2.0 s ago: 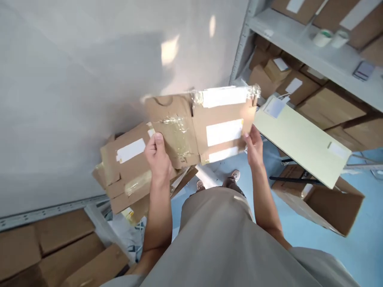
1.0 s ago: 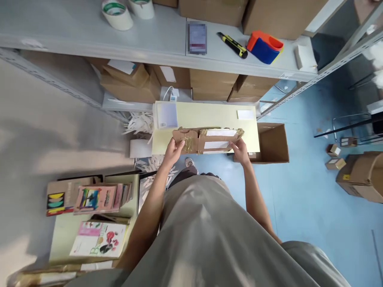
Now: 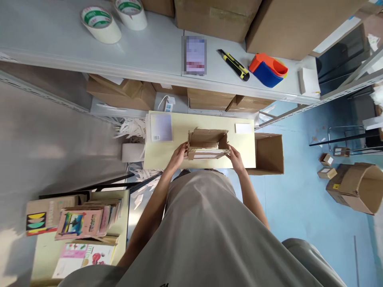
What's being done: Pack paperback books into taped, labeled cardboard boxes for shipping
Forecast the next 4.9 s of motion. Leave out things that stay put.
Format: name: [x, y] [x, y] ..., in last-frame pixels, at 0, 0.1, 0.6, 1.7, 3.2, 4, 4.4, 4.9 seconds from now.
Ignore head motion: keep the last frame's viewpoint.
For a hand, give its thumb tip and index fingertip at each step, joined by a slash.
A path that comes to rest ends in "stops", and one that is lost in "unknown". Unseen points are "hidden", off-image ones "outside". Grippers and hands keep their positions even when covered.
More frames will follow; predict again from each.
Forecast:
small brown cardboard box with white labels: [208, 144] [209, 142] [216, 143] [212, 142] [213, 146] [217, 153] stops
orange and blue tape dispenser: [268, 70] [268, 70] [268, 70] [268, 70] [268, 70] [264, 69] [253, 108] [222, 130]
left hand: [187, 144]/[190, 141] [190, 143]/[191, 141] [201, 142]/[199, 142] [194, 152]/[199, 145] [200, 148]/[202, 141] [265, 89]/[267, 78] [239, 128]/[234, 124] [214, 144]/[213, 140]
right hand: [229, 146]/[224, 144] [230, 144]/[225, 141] [234, 139]/[232, 142] [227, 153]/[225, 144] [230, 145]/[228, 145] [265, 70]/[265, 66] [253, 118]/[249, 114] [219, 140]/[219, 137]

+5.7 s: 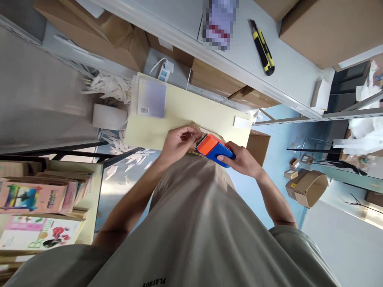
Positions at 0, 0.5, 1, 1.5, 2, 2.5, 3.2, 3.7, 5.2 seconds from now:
orange and blue tape dispenser: [215, 149] [214, 159] [212, 155] [223, 146] [220, 148] [213, 140] [215, 140] [226, 135] hidden
left hand: [203, 133]/[198, 136] [185, 134]/[183, 137] [192, 133]/[189, 136] [196, 137]/[196, 125] [204, 150]/[208, 124] [201, 155]/[201, 124] [202, 145]/[203, 132] [201, 143]/[202, 130] [200, 145]/[193, 130]
right hand: [217, 155]/[226, 154] [213, 163]/[225, 163] [207, 156]/[219, 158] [216, 146]/[230, 152] [215, 149]/[228, 153] [208, 143]/[220, 144] [206, 141]/[222, 144] [218, 138]/[230, 138] unknown

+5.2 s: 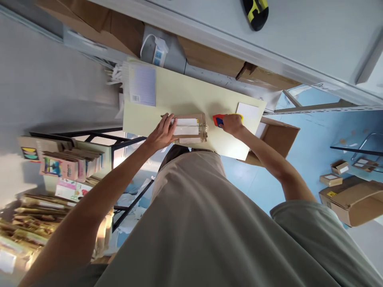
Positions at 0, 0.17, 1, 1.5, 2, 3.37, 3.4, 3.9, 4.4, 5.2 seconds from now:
small brown cardboard box with white labels: [187, 128] [187, 127] [182, 125] [182, 127] [179, 116] [189, 112] [189, 113] [189, 117] [192, 114] [208, 118]
orange and blue tape dispenser: hidden [223, 123] [320, 7] [328, 14] stops
left hand: [184, 138]/[179, 120] [187, 141]/[180, 118] [263, 107]/[285, 71] [167, 118]/[165, 124] [163, 112]/[164, 110] [175, 125]/[167, 105] [175, 125]/[167, 105] [175, 125]/[168, 105] [176, 125]/[170, 108] [143, 98]/[141, 90]

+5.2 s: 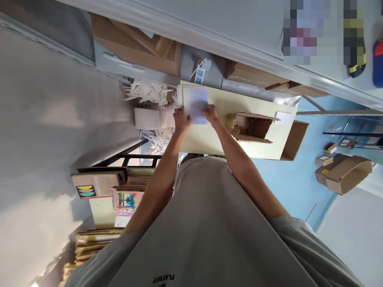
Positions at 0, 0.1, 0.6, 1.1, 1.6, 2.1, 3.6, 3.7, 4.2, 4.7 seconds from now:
small brown cardboard box with white labels: [251, 128] [251, 128] [251, 128] [251, 128] [240, 124] [241, 125] [247, 124] [247, 124] [244, 131] [246, 131]
pale lavender paperback book: [196, 105] [196, 106] [212, 112] [277, 114] [266, 129] [253, 129] [250, 120] hidden hidden hidden
left hand: [193, 115]/[187, 107] [194, 116]/[188, 109] [190, 107]/[190, 107] [263, 125]/[249, 118] [254, 125]/[255, 123] [243, 126]/[243, 126] [235, 127]/[237, 110] [234, 127]/[237, 117] [232, 134]/[232, 128] [247, 128]/[250, 121]
right hand: [200, 109]/[203, 106] [202, 109]/[204, 106] [219, 120]/[221, 116] [274, 133]/[269, 123] [258, 136]/[259, 126] [257, 135]/[259, 122] [263, 131]/[268, 115] [261, 130]/[262, 118] [257, 135]/[256, 129] [280, 130]/[281, 121]

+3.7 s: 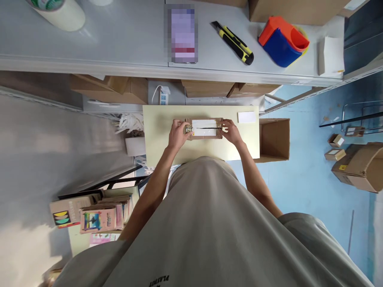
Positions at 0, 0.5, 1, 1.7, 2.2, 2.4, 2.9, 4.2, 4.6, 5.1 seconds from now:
orange and blue tape dispenser: [283, 41] [283, 41] [283, 41] [280, 50] [216, 134] [209, 139] [195, 149] [214, 132] [219, 134] [224, 134]
left hand: [191, 133]/[190, 123] [191, 139]/[189, 135] [199, 130]/[197, 123] [256, 97]/[254, 91] [216, 148]/[212, 147] [201, 145]/[201, 141] [181, 139]/[183, 141] [187, 132]/[188, 137] [188, 132]/[185, 134] [193, 135]/[190, 136]
right hand: [219, 130]/[218, 120] [218, 136]/[217, 131] [230, 125]/[230, 117] [272, 66]/[277, 62] [215, 143]/[216, 139] [208, 148]/[211, 142] [194, 159]/[203, 151] [205, 137]/[220, 136] [210, 138]/[226, 136] [219, 138]/[230, 139]

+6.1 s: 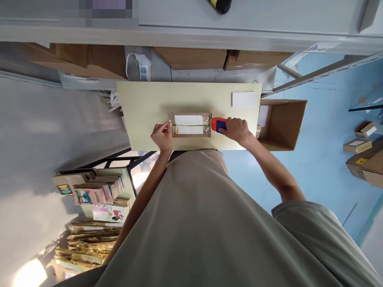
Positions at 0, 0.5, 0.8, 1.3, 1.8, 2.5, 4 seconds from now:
small brown cardboard box with white labels: [190, 124] [190, 124] [190, 124] [190, 124] [191, 123] [191, 120] [177, 115]
orange and blue tape dispenser: [223, 125] [227, 128] [237, 109] outside outside stops
left hand: [169, 123]/[170, 123] [168, 122]/[168, 121] [208, 112]/[205, 98] [282, 44]/outside [169, 125]/[169, 125] [170, 121]/[171, 128] [219, 114]/[223, 105]
right hand: [221, 129]/[229, 126] [218, 132]/[223, 130] [232, 116]/[243, 116] outside [212, 117]/[217, 112] [208, 123]/[209, 119] [249, 107]/[251, 107]

